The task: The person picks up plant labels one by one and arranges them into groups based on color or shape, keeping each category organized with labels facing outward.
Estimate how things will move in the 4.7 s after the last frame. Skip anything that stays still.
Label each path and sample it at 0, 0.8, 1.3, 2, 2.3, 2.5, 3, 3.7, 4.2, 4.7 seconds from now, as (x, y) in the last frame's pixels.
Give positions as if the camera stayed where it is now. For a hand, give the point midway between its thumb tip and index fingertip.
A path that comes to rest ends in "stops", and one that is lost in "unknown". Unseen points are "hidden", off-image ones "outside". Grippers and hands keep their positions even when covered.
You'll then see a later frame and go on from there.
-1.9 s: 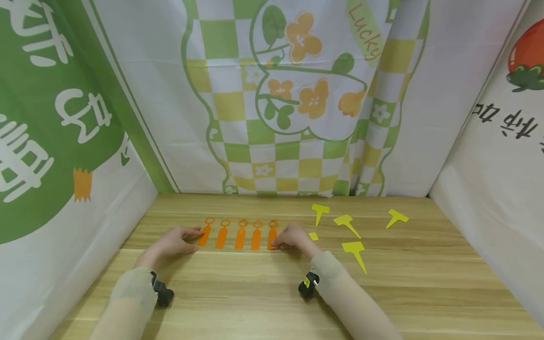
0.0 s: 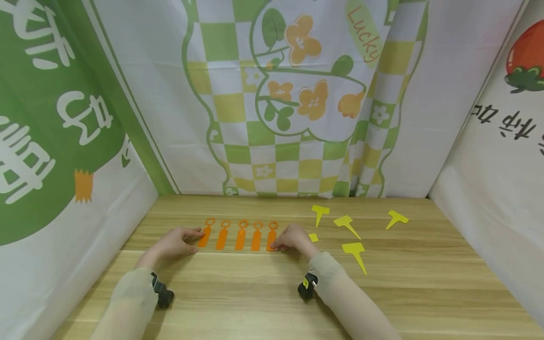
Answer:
right hand: (266, 245) (266, 245) (267, 243) (273, 240) (279, 238) (285, 238) (297, 239) (306, 246) stops

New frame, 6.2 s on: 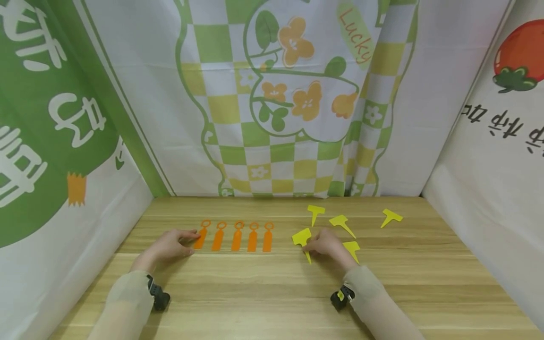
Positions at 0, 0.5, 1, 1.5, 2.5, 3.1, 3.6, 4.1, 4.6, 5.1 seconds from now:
yellow T-shaped plant label: (303, 241) (303, 242) (296, 244) (286, 247) (259, 254) (240, 261) (224, 264) (211, 267) (203, 268) (195, 272)
right hand: (299, 249) (297, 248) (291, 248) (280, 253) (254, 260) (234, 266) (217, 270) (205, 273) (196, 275) (187, 279)

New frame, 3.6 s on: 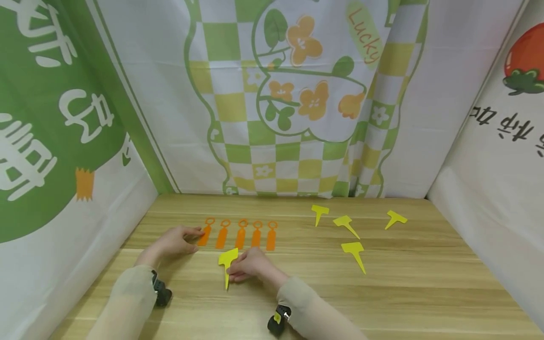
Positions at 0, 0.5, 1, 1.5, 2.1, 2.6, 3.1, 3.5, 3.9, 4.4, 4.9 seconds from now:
yellow T-shaped plant label: (228, 262) (215, 264) (207, 266) (199, 269) stops
left hand: (196, 239) (196, 239) (196, 238) (196, 238) (196, 239) (196, 239) (196, 239) (196, 238) (194, 237) (191, 246) (191, 255)
right hand: (222, 268) (210, 270) (200, 272) (192, 276) (190, 275) (190, 276) (198, 274) (215, 269) (233, 266) (254, 260) (274, 254)

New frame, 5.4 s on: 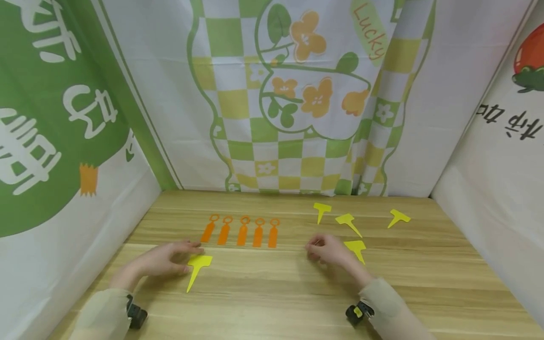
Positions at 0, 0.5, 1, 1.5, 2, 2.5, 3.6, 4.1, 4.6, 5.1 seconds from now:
right hand: (299, 245) (325, 240) (342, 242) (351, 249) (351, 254) stops

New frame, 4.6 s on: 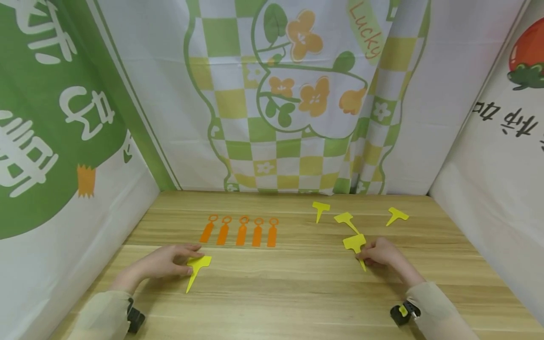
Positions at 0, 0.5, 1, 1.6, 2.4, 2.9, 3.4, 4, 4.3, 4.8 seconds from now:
yellow T-shaped plant label: (356, 246) (357, 247) (351, 247) (332, 251) (306, 254) (292, 254) (275, 256) (254, 262) (243, 265) (231, 268)
right hand: (351, 256) (350, 255) (343, 255) (324, 258) (300, 262) (287, 263) (272, 265) (250, 270) (239, 273) (227, 275)

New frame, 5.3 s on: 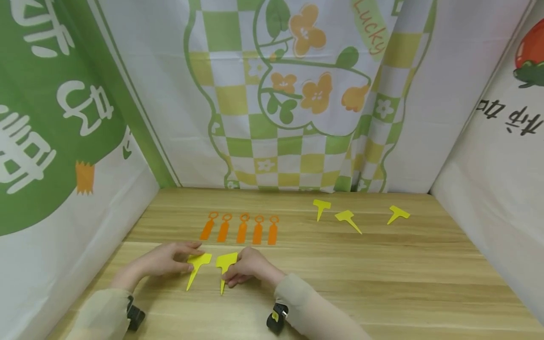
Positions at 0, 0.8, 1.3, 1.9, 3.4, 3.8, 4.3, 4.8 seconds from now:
right hand: (220, 274) (215, 275) (215, 274) (219, 266) (261, 257) (274, 250) (289, 242) (307, 235)

